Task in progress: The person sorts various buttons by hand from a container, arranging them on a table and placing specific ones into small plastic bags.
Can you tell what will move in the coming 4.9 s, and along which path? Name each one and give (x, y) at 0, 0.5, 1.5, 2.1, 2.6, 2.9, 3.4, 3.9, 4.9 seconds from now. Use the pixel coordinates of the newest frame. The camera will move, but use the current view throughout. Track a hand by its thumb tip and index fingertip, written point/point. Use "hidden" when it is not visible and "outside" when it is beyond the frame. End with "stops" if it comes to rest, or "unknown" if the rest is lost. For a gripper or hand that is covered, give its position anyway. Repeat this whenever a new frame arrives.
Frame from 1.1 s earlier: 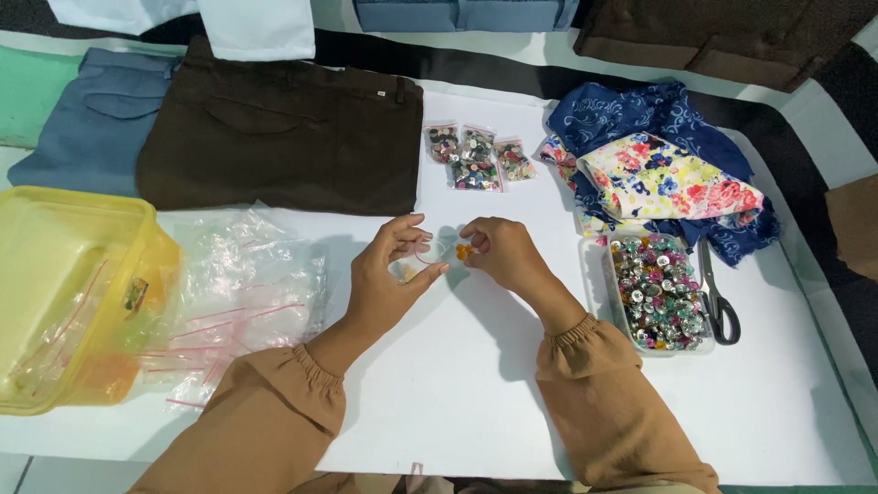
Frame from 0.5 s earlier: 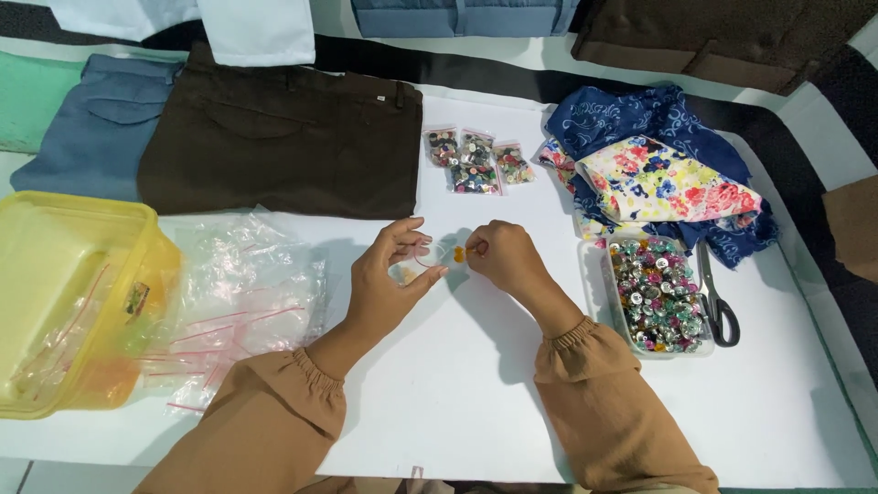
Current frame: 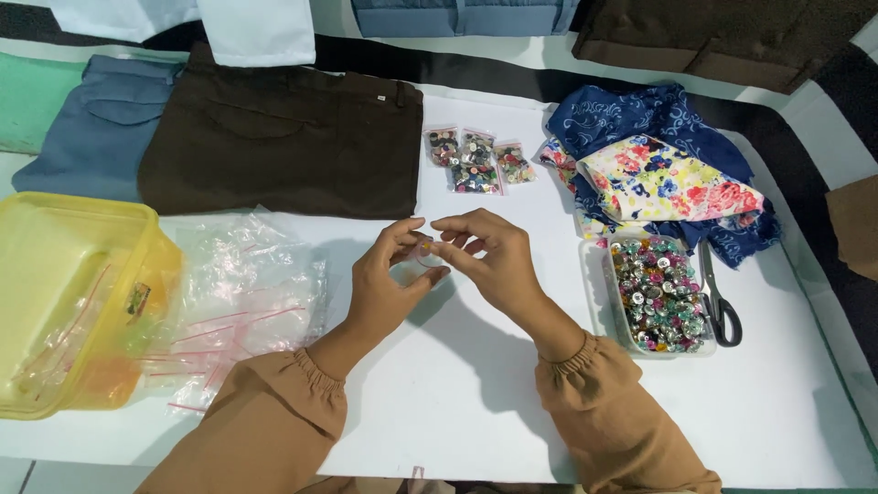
small clear zip bag: (417, 268) (416, 264) (419, 267) (412, 268) (439, 257) (384, 326) (64, 285) hidden hidden
orange button: (460, 251) (460, 251) (439, 233) hidden hidden hidden hidden hidden hidden
left hand: (444, 271)/(421, 223) (445, 270)/(419, 223) (446, 272)/(422, 225) (442, 267)/(422, 223) (444, 270)/(434, 247) (394, 336)/(386, 317) (12, 281)/outside (80, 279)/(66, 259) (315, 240)/(324, 210)
right hand: (433, 246)/(435, 224) (458, 259)/(463, 228) (436, 240)/(439, 220) (422, 261)/(428, 255) (451, 236)/(453, 205) (396, 301)/(389, 268) (91, 305)/(102, 229) (122, 253)/(120, 259) (342, 272)/(341, 263)

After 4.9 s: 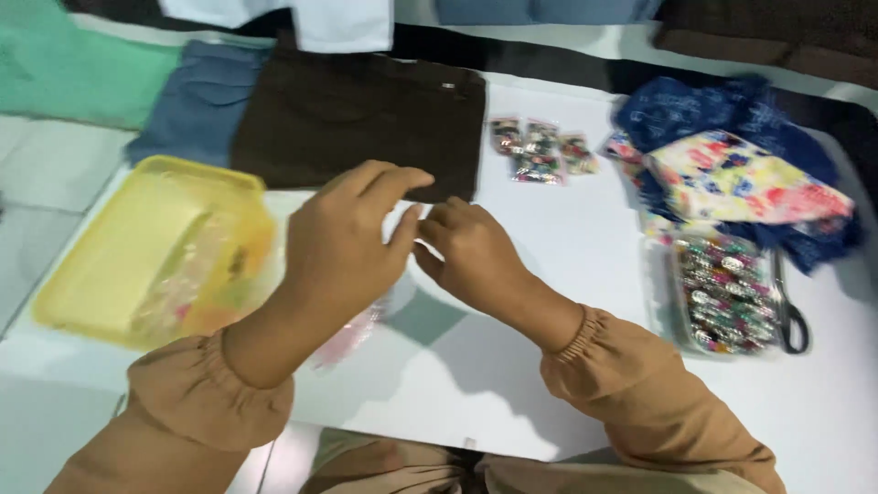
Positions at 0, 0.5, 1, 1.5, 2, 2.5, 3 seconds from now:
teal button: hidden hidden hidden hidden hidden (645, 258) (538, 245)
teal button: hidden hidden hidden hidden hidden (758, 276) (552, 258)
left hand: (411, 208)/(425, 180) (662, 262)/(678, 250) (700, 272)/(707, 262) (722, 309)/(724, 297) (723, 307)/(724, 298) (639, 264)/(639, 254) (534, 249)/(532, 241)
right hand: (418, 244)/(419, 236) (728, 247)/(729, 234) (752, 283)/(754, 268) (753, 326)/(749, 310) (752, 322)/(749, 308) (754, 282)/(763, 272) (554, 276)/(560, 263)

